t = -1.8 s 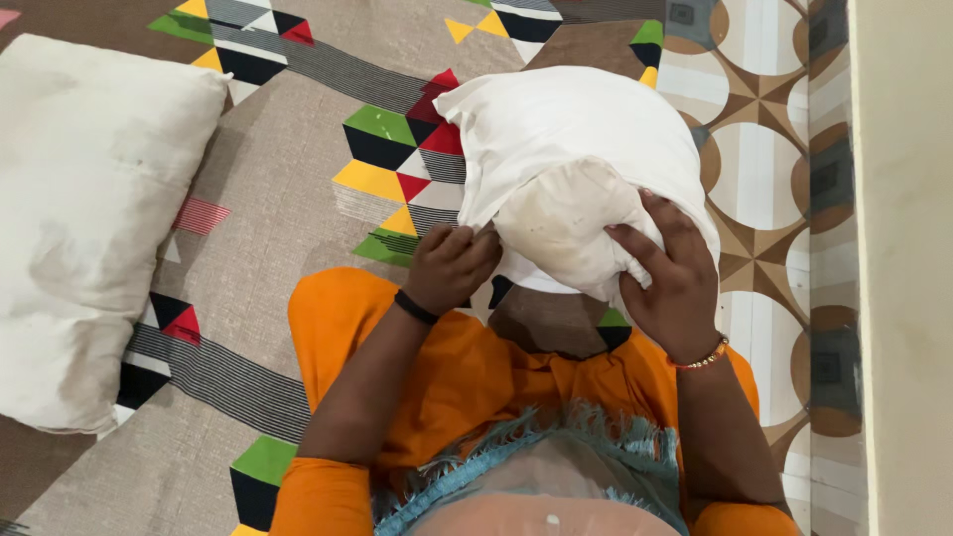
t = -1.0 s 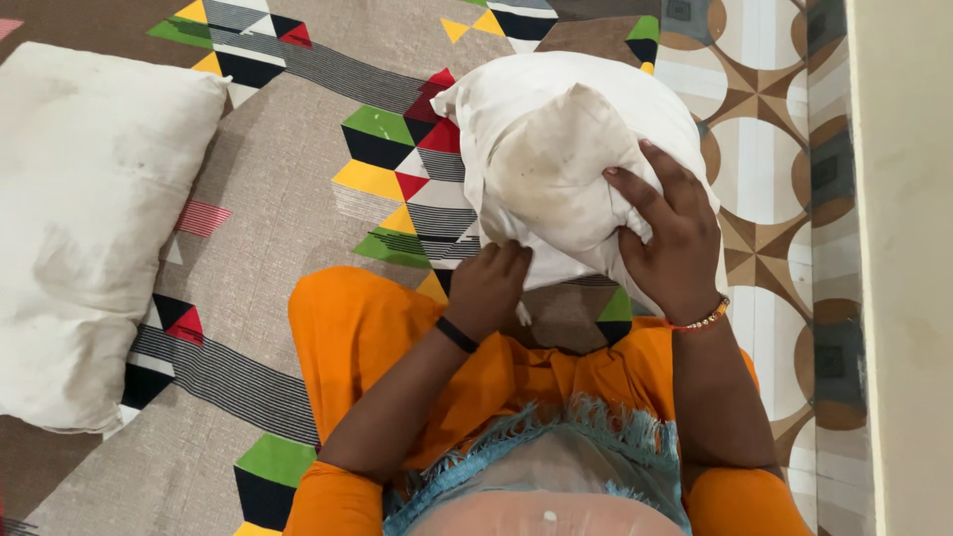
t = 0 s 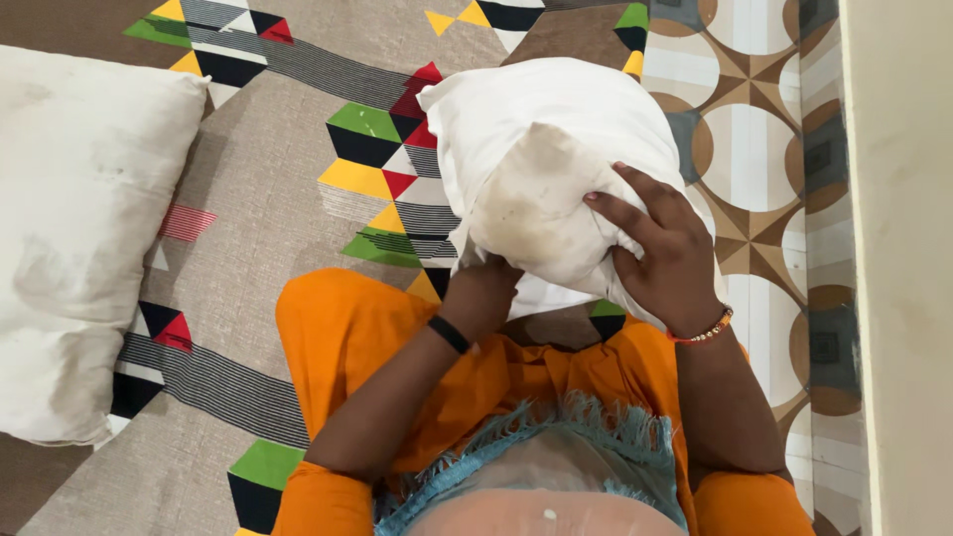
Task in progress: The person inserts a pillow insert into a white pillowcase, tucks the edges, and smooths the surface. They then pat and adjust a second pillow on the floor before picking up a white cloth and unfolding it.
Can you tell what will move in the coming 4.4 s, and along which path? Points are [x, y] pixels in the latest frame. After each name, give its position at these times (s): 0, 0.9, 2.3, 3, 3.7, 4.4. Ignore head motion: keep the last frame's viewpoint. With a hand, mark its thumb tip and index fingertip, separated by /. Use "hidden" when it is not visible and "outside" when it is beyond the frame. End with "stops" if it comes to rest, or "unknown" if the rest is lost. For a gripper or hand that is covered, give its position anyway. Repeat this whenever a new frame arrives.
white pillowcase: [558, 104] [503, 106] [519, 99] [518, 102] [564, 130] [568, 116]
off-white pillow insert: [543, 205] [553, 192] [571, 191] [571, 195] [574, 251] [586, 252]
left hand: [509, 291]/[516, 275] [486, 272]/[494, 240] [503, 234]/[506, 235] [501, 252]/[499, 262] [516, 271]/[518, 256] [482, 247]/[481, 233]
right hand: [625, 245]/[591, 198] [627, 234]/[602, 184] [641, 236]/[626, 176] [653, 234]/[630, 183] [563, 320]/[552, 318] [545, 271]/[547, 242]

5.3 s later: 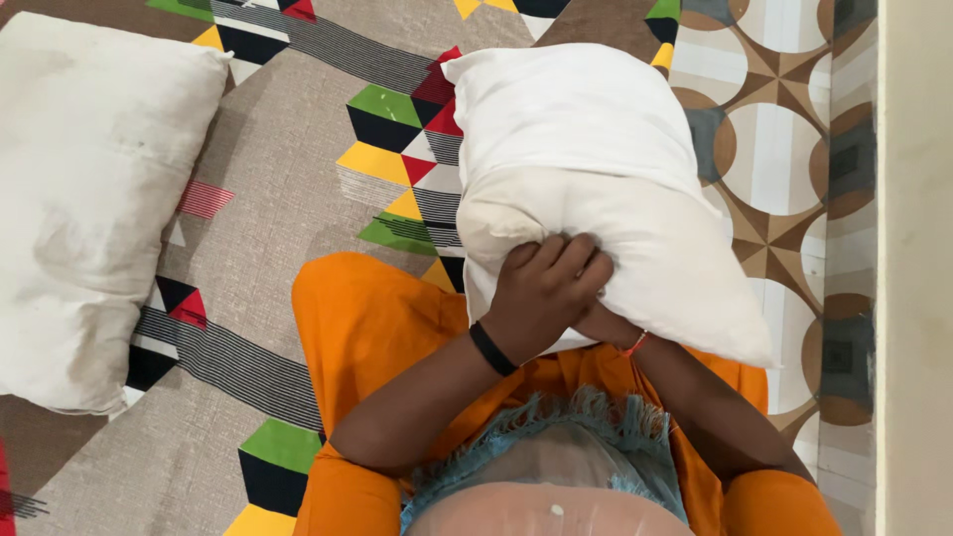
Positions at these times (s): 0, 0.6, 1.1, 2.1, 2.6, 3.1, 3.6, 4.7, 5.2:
white pillowcase: [573, 122] [562, 132] [583, 99] [577, 114] [568, 135] [568, 148] [574, 156] [574, 175] [570, 181]
off-white pillow insert: [618, 246] [647, 257] [659, 231] [681, 248] [671, 254] [671, 261] [668, 278] [654, 313] [656, 329]
left hand: [583, 282]/[597, 262] [590, 258]/[578, 231] [548, 229]/[544, 225] [556, 258]/[546, 249] [525, 245]/[526, 218] [536, 244]/[553, 206] [540, 285]/[565, 259] [536, 327]/[536, 310] [547, 348]/[536, 334]
right hand: [544, 306]/[535, 281] [524, 303]/[508, 279] [575, 250]/[562, 245] [559, 243]/[559, 193] [543, 284]/[549, 260] [553, 304]/[563, 283] [552, 294]/[583, 303] [556, 330]/[559, 340] [558, 349]/[567, 356]

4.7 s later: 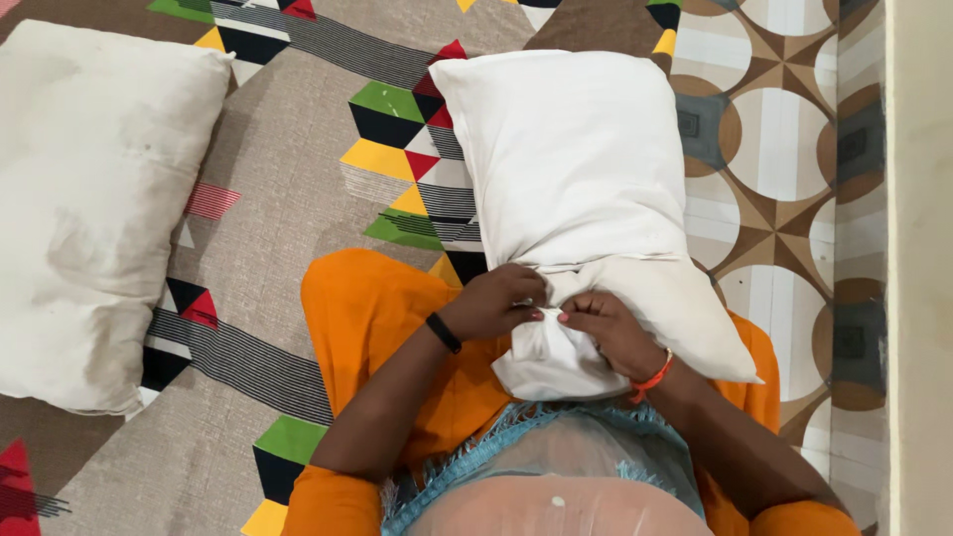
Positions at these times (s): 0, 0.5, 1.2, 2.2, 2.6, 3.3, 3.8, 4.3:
white pillowcase: [573, 167] [570, 173] [549, 184] [554, 141] [472, 79] [452, 87] [456, 88] [466, 89]
off-white pillow insert: [658, 301] [662, 317] [653, 327] [668, 265] [587, 149] [574, 157] [573, 157] [588, 157]
left hand: [542, 319]/[540, 302] [554, 340]/[542, 326] [564, 396]/[563, 359] [615, 246]/[583, 263] [522, 191]/[491, 203] [511, 204]/[518, 194] [504, 200]/[507, 198] [550, 196]/[572, 186]
right hand: [562, 322]/[565, 331] [564, 340]/[574, 347] [568, 383]/[572, 377] [585, 280]/[596, 264] [532, 227]/[535, 217] [516, 243]/[522, 231] [582, 223]/[584, 211] [562, 243]/[564, 230]

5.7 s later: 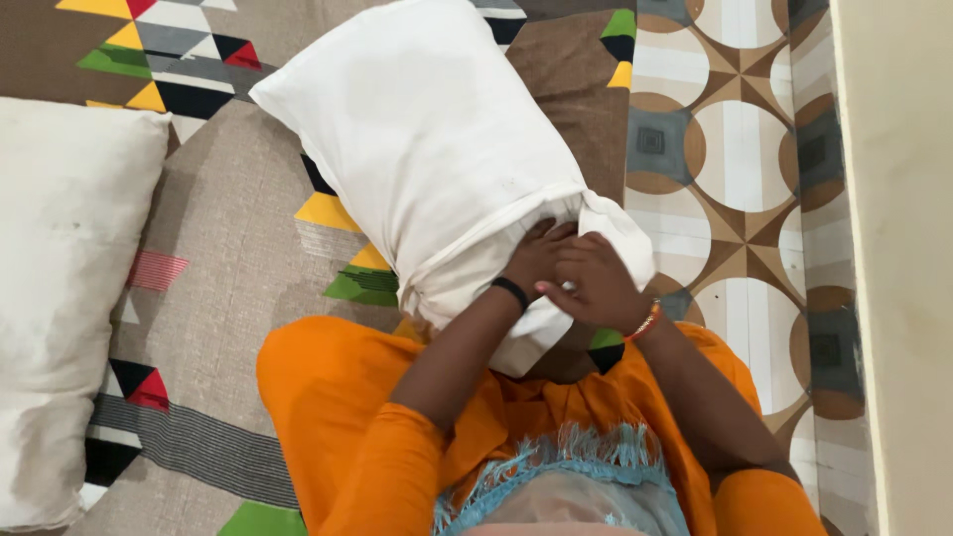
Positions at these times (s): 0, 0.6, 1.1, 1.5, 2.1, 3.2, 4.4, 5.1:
white pillowcase: [454, 161] [435, 138] [430, 153] [436, 155] [451, 155] [455, 164] [459, 169] [486, 184]
off-white pillow insert: [554, 213] [509, 231] [530, 210] [531, 223] [548, 204] hidden hidden hidden
left hand: [573, 274]/[583, 245] [470, 274]/[464, 267] [498, 267]/[497, 258] [498, 284]/[492, 276] [519, 268]/[508, 264] [506, 238]/[499, 212] [521, 261]/[496, 215] [438, 209]/[398, 192]
right hand: [541, 290]/[567, 288] [502, 332]/[507, 311] [489, 310]/[481, 296] [511, 307]/[509, 295] [504, 285]/[500, 283] [495, 298]/[505, 252] [507, 259]/[501, 210] [616, 213]/[630, 219]

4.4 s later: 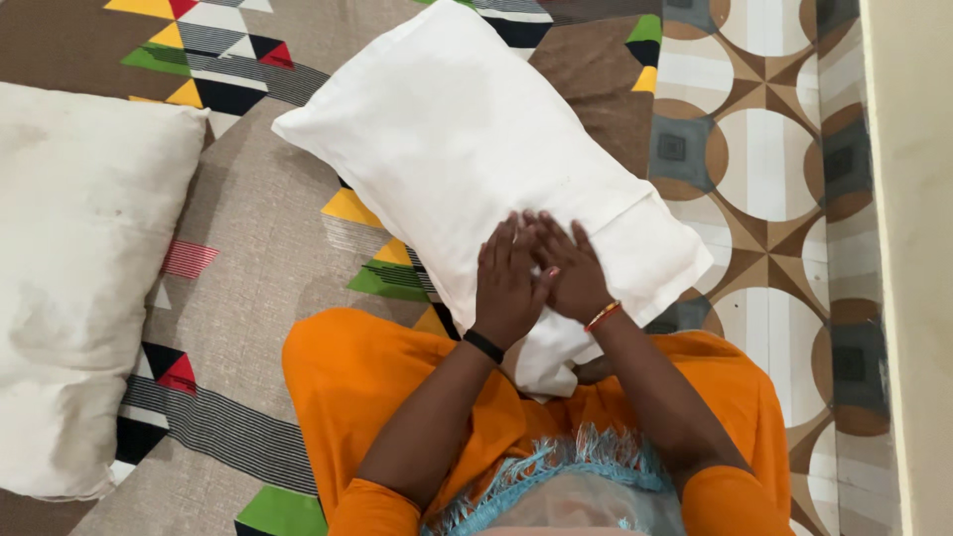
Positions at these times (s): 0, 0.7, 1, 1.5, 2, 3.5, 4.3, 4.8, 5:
white pillowcase: [491, 179] [515, 194] [507, 202] [503, 217] [517, 221] [514, 212] [516, 221] [504, 212] [496, 216]
left hand: [552, 268]/[528, 223] [469, 218]/[428, 202] [561, 273]/[551, 224] [583, 339]/[597, 296] [590, 344]/[605, 302] [589, 348]/[604, 311] [582, 350]/[595, 308] [582, 336]/[591, 296] [578, 338]/[584, 302]
right hand: [536, 266]/[531, 219] [644, 222]/[658, 228] [636, 250]/[650, 230] [488, 239]/[470, 190] [495, 196]/[485, 147] [429, 172]/[411, 142] [508, 267]/[485, 228] [486, 134]/[474, 96] [483, 74]/[497, 42]

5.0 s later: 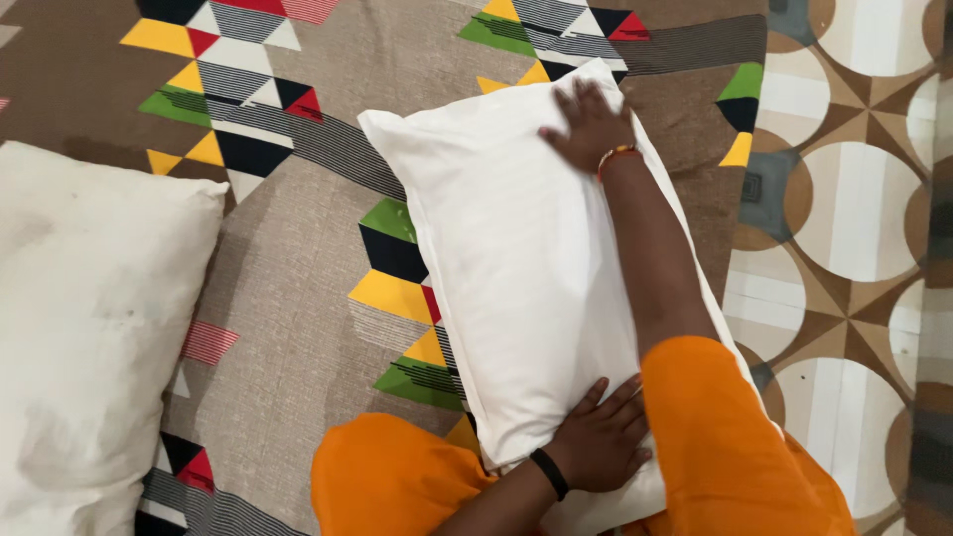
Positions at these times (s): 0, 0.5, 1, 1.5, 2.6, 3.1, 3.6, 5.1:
white pillowcase: [551, 298] [552, 300] [546, 295] [563, 284] [565, 299] [575, 311] [572, 302] [556, 294]
left hand: [646, 455]/[655, 407] [647, 457]/[659, 405] [642, 454]/[655, 402] [651, 431]/[655, 388] [585, 392]/[576, 376] [593, 382]/[584, 376] [590, 399]/[583, 394] [615, 418]/[612, 359]
right hand: [541, 130]/[558, 88] [592, 358]/[576, 299] [586, 219]/[592, 171] [602, 364]/[595, 305] [639, 425]/[647, 394] [636, 387]/[636, 378] [574, 461]/[584, 405] [615, 389]/[651, 337]

